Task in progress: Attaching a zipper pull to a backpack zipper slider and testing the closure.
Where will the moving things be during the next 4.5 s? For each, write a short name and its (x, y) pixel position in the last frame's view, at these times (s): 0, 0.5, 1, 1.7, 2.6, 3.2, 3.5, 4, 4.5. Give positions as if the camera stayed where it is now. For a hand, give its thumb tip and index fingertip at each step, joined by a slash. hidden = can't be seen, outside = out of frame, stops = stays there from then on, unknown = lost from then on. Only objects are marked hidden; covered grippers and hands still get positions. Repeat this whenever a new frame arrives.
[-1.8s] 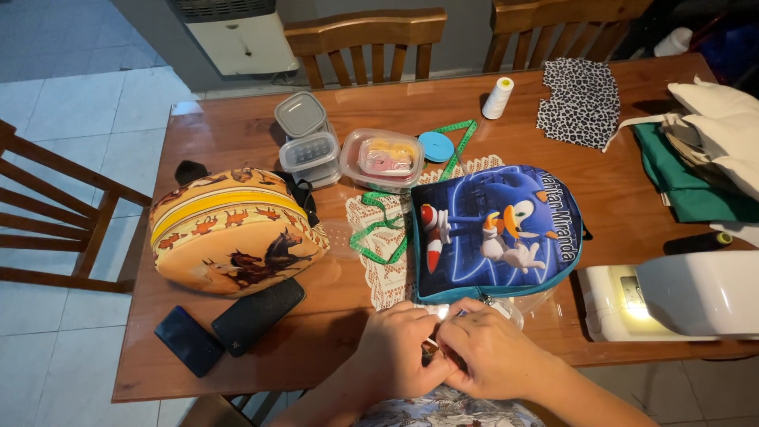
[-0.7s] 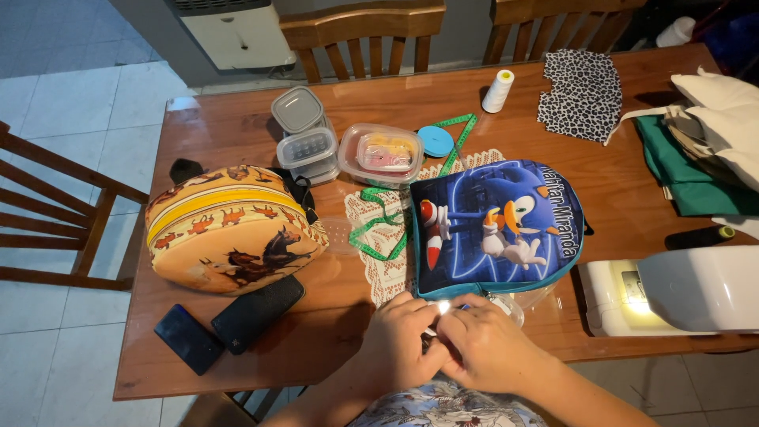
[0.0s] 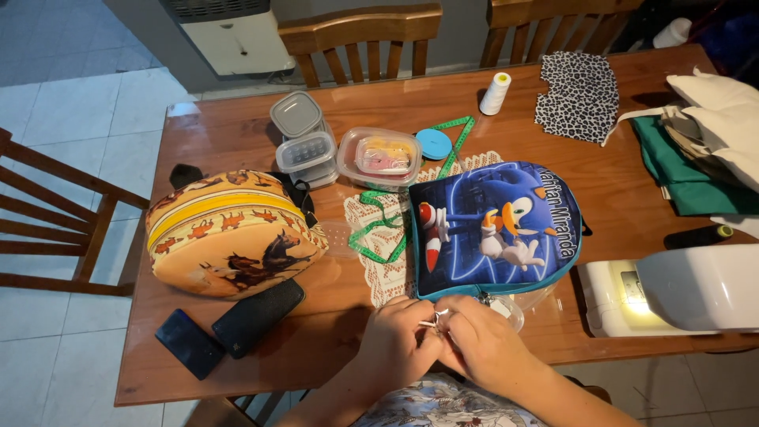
orange horse-print zipper pull tag: (426, 329) (421, 327) (418, 319) (410, 329) (411, 330) (406, 335) (409, 334) (413, 333) (419, 332)
left hand: (424, 334)/(411, 335) (423, 330)/(410, 340) (419, 319)/(426, 330) (428, 330)/(432, 325) (427, 333)/(429, 328) (420, 340)/(417, 336) (425, 338)/(421, 333) (426, 336)/(419, 338) (440, 333)/(433, 336)
right hand: (434, 335)/(446, 325) (437, 334)/(439, 330) (442, 327)/(441, 318) (448, 328)/(437, 320) (435, 334)/(436, 324) (430, 341)/(428, 329) (433, 340)/(435, 329) (435, 355)/(439, 326) (450, 333)/(447, 330)

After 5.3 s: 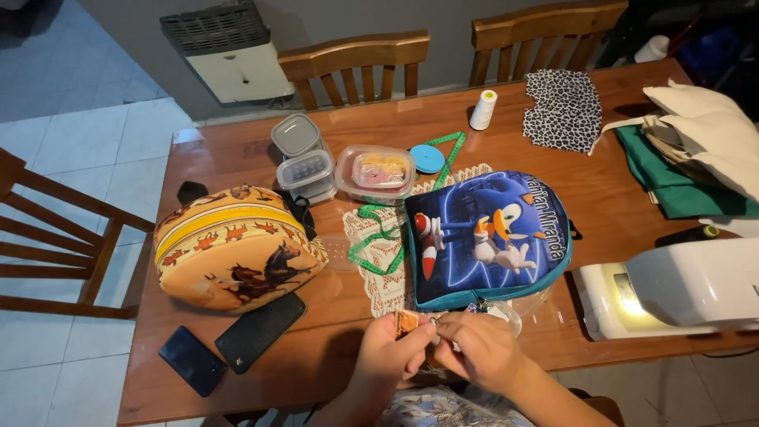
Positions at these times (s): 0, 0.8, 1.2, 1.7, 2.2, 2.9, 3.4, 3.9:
orange horse-print zipper pull tag: (407, 323) (414, 331) (415, 334) (420, 332) (424, 327) (438, 339) (442, 345) (444, 342)
left hand: (431, 327)/(426, 331) (429, 330)/(427, 330) (439, 334)/(432, 337) (438, 340)/(432, 341) (447, 329)/(441, 333) (435, 340)/(435, 345) (435, 345)/(423, 356) (437, 345)/(425, 349)
right hand: (435, 335)/(443, 331) (438, 329)/(435, 326) (443, 326)/(446, 332) (449, 339)/(450, 342) (457, 324)/(458, 332) (459, 338)/(463, 348) (461, 340)/(468, 353) (455, 335)/(463, 344)

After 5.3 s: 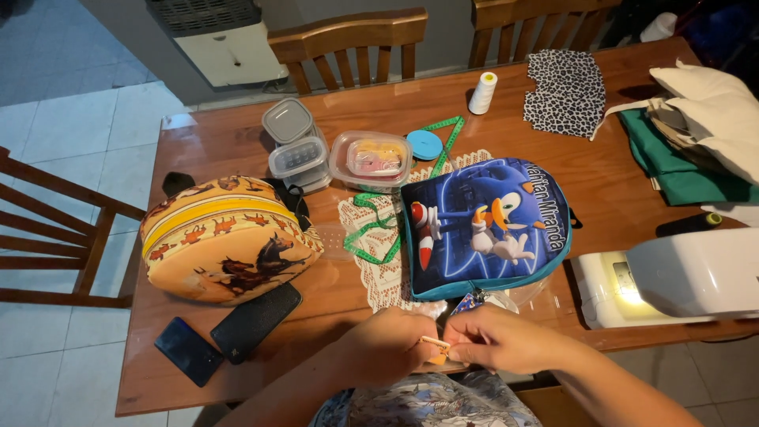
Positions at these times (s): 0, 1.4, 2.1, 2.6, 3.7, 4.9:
orange horse-print zipper pull tag: (436, 351) (433, 337) (431, 340) (431, 335) (420, 334) (408, 362)
left hand: (433, 342)/(419, 355) (428, 334)/(422, 356) (427, 340)/(420, 360) (423, 335)/(411, 345) (408, 341)/(415, 343) (412, 341)/(419, 358)
right hand: (447, 355)/(468, 357) (449, 332)/(460, 351) (442, 339)/(457, 359) (442, 338)/(455, 348) (431, 338)/(444, 348) (435, 344)/(433, 357)

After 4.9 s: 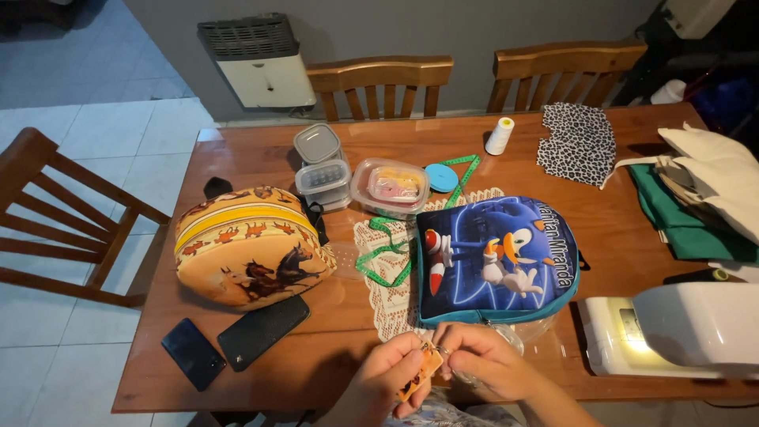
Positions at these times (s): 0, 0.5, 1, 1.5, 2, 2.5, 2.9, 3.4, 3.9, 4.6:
orange horse-print zipper pull tag: (421, 372) (428, 380) (438, 383) (428, 355) (416, 358) (361, 364) (221, 349) (193, 299) (216, 288) hidden
orange horse-print backpack: (253, 247) (253, 247) (253, 247) (253, 247) (253, 247) (253, 247) (253, 247) (244, 245) (247, 240) (290, 240)
left hand: (426, 354)/(431, 372) (432, 360)/(433, 381) (434, 370)/(425, 399) (433, 371)/(436, 337) (425, 366)/(416, 369) (352, 369)/(351, 378) (210, 342)/(219, 345) (186, 293)/(192, 291) (213, 284)/(213, 286) (194, 294)/(195, 295)
right hand: (450, 355)/(446, 369) (451, 389)/(449, 374) (458, 396)/(468, 383) (446, 358)/(439, 355) (424, 354)/(424, 352) (375, 353)/(369, 353) (330, 297)/(328, 293) (225, 255)/(219, 220) (145, 275)/(146, 271) (180, 274)/(187, 276)

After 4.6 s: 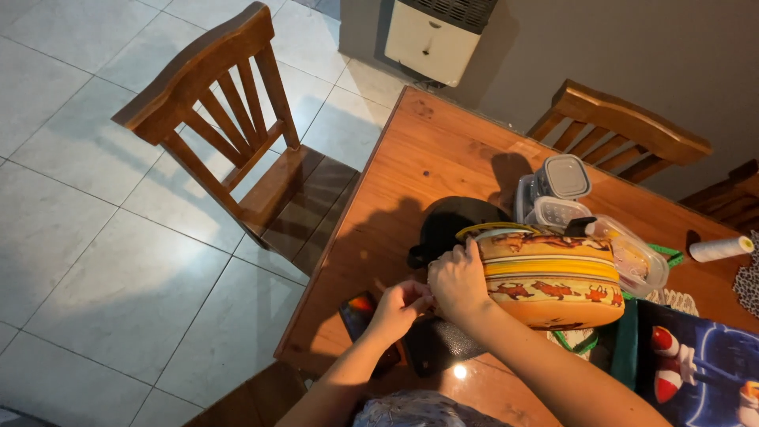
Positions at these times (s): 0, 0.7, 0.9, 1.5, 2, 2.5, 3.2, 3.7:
left hand: (436, 298)/(434, 298) (437, 284)/(436, 283) (439, 284)/(436, 281) (437, 283)/(430, 283) (439, 289)/(434, 290) (443, 294)/(436, 293) stops

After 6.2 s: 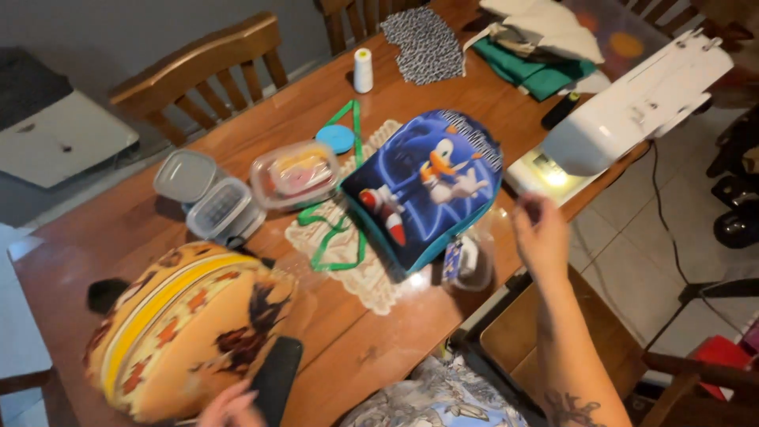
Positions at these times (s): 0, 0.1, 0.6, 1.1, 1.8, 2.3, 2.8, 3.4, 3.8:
small clear tub of tags and metal rings: (467, 263) (467, 263) (478, 260) (470, 272) (439, 307) (430, 313) (420, 318) (413, 322) (397, 313)
small clear plastic lid: (495, 222) (495, 222) (495, 222) (507, 227) (498, 234) (439, 302) (422, 308) (412, 315) (393, 305)
left hand: (276, 376)/(285, 370) (337, 341)/(341, 332) (474, 258)/(462, 247) (462, 305)/(466, 300) (424, 338)/(429, 325) (403, 319)/(399, 315) (406, 326)/(404, 329) (401, 326)/(396, 323) (395, 305)/(375, 289)
right hand: (516, 215)/(517, 205) (508, 232)/(511, 231) (499, 217)/(504, 229) (508, 232)/(530, 222) (490, 256)/(520, 224) (462, 303)/(460, 299) (432, 343)/(415, 288) (413, 349)/(400, 293) (396, 311)/(379, 292)

